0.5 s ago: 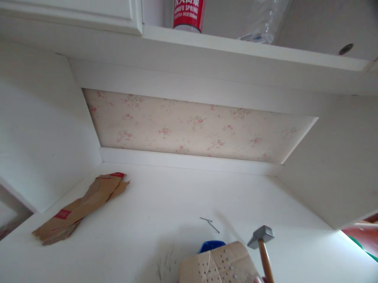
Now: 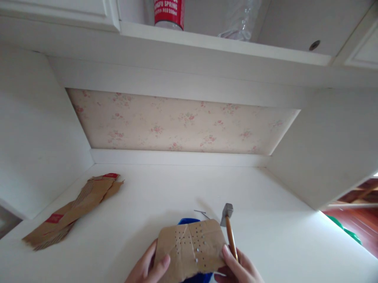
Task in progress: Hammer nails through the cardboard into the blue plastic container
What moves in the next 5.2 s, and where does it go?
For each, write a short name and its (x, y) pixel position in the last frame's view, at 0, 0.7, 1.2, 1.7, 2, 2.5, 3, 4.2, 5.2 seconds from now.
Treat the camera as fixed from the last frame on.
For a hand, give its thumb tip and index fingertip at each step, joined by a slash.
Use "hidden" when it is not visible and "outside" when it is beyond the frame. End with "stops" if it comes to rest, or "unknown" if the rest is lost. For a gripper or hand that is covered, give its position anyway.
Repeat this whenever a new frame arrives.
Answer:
wooden-handled hammer: hidden (248, 224) (245, 225) (244, 226) (244, 226) (246, 233) (246, 235) stops
small metal nail: (200, 211) (200, 211) (202, 212) (201, 207) (192, 187) (187, 215) hidden hidden hidden

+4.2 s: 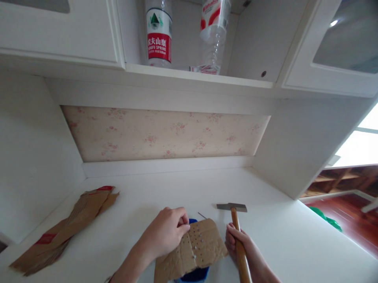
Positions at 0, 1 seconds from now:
left hand: (189, 227)/(189, 230) (193, 227)/(195, 235)

